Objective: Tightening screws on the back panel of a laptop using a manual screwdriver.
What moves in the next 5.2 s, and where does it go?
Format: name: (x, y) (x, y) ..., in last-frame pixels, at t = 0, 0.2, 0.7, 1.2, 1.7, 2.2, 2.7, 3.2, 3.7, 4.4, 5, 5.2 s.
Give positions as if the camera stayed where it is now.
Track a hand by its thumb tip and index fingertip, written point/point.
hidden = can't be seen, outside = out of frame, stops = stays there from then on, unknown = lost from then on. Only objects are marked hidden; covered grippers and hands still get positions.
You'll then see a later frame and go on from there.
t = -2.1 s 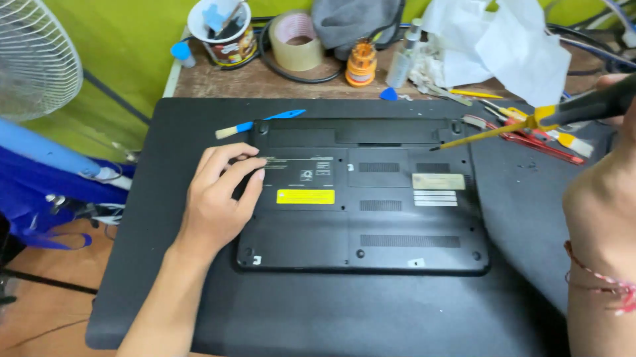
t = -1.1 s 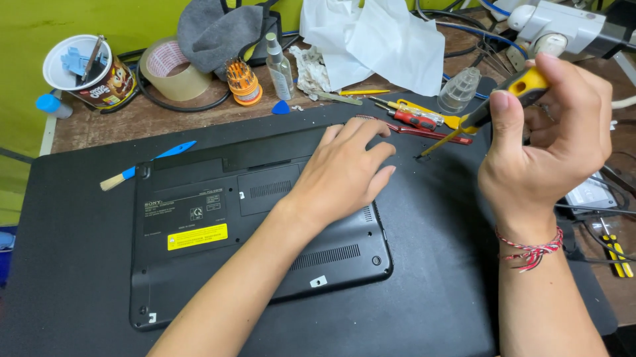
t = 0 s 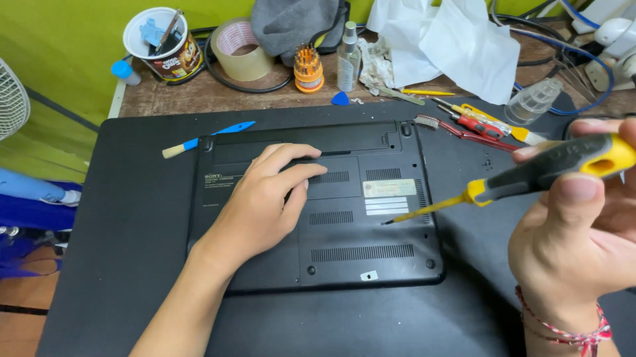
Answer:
yellow and black screwdriver: (497, 186) (439, 210) (425, 209) (423, 214) (419, 215) (454, 208) (462, 172) (443, 174) (444, 175) (440, 174) (429, 173) (425, 174)
small black screw: (384, 224) (341, 250) (332, 248) (333, 248) (334, 249) (332, 238) (316, 208) (311, 212) (311, 213) (309, 211) (302, 205) (303, 204)
left hand: (301, 182)/(323, 174) (300, 200)/(314, 194) (313, 259)/(329, 247) (333, 257)/(331, 254) (333, 258)/(332, 256) (329, 237)/(332, 238) (305, 220)/(307, 213) (302, 218)/(302, 209) (303, 217)/(302, 207) (301, 217)/(300, 207) (297, 210)/(296, 204) (297, 210)/(293, 202)
right hand: (586, 181)/(626, 131) (517, 214)/(556, 151) (494, 200)/(525, 151) (490, 215)/(522, 163) (480, 219)/(513, 166) (542, 205)/(535, 168) (549, 159)/(535, 135) (524, 155)/(530, 136) (526, 155)/(529, 138) (518, 156)/(523, 142) (499, 153)/(505, 142) (489, 155)/(495, 145)

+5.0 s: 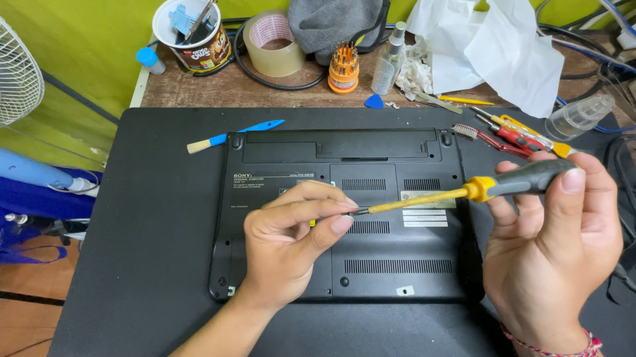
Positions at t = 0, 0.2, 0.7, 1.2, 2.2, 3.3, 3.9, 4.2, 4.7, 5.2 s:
yellow and black screwdriver: (484, 187) (477, 187) (467, 184) (547, 201) (505, 247) (451, 286) (453, 279) (446, 268) (442, 283) (449, 282)
small black screw: (349, 214) (349, 212) (351, 212) (398, 262) (403, 291) hidden hidden hidden hidden hidden
left hand: (348, 220)/(348, 214) (348, 220)/(346, 211) (357, 217)/(356, 209) (374, 240)/(379, 223) (388, 284)/(393, 237) stops
right hand: (576, 173)/(574, 161) (560, 174)/(560, 162) (543, 167)/(540, 159) outside (581, 242)/(600, 193) (476, 325)/(488, 267) (521, 302)/(480, 261) (487, 284)/(475, 224) (504, 319)/(475, 285) (514, 303)/(489, 274)

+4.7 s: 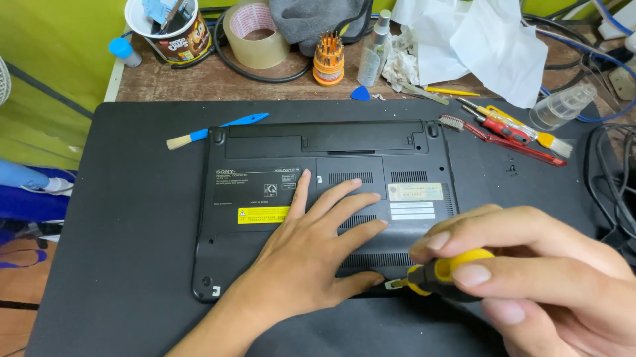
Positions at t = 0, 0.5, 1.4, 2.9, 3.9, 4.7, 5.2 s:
yellow and black screwdriver: (433, 278) (440, 277) (440, 273) (445, 277) (444, 278) (441, 281) (447, 286)
right hand: (496, 313)/(467, 279) (507, 296)/(481, 267) (494, 293)/(484, 252) (511, 292)/(471, 260) (518, 299)/(490, 271) (513, 307)/(474, 265) (518, 319)/(483, 283)

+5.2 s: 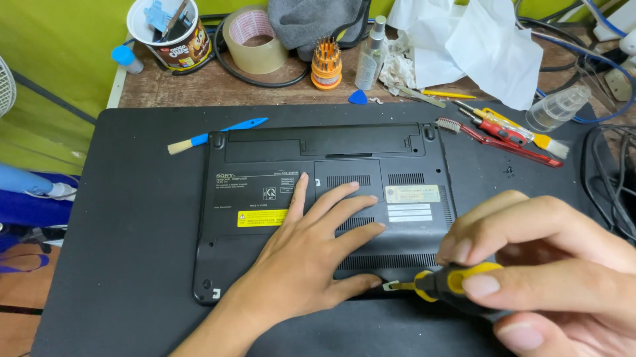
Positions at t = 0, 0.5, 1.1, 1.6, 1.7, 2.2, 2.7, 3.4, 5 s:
yellow and black screwdriver: (439, 286) (435, 283) (437, 288) (435, 286) (435, 282) (439, 287) (438, 286) (439, 282) (594, 147)
right hand: (508, 317)/(474, 282) (485, 312)/(475, 278) (481, 328)/(486, 283) (499, 315)/(485, 276) (474, 315)/(478, 283) (520, 319)/(482, 293) (476, 331)/(468, 290) (518, 310)/(493, 286) outside

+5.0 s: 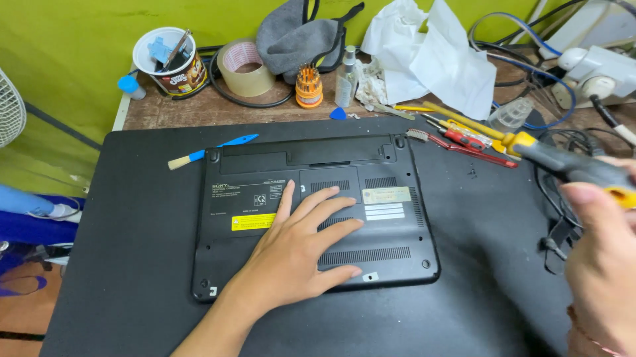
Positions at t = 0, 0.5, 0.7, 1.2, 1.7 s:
yellow and black screwdriver: (525, 147) (460, 205) (454, 205) (436, 191) (436, 191)
left hand: (355, 272)/(360, 230) (358, 276)/(361, 232) (354, 269)/(355, 234) (270, 251)/(270, 229) (177, 234)/(183, 215)
right hand: (563, 190)/(615, 179) (470, 229)/(506, 242) (454, 235)/(482, 234) (433, 228)/(420, 206) (439, 215)/(425, 189)

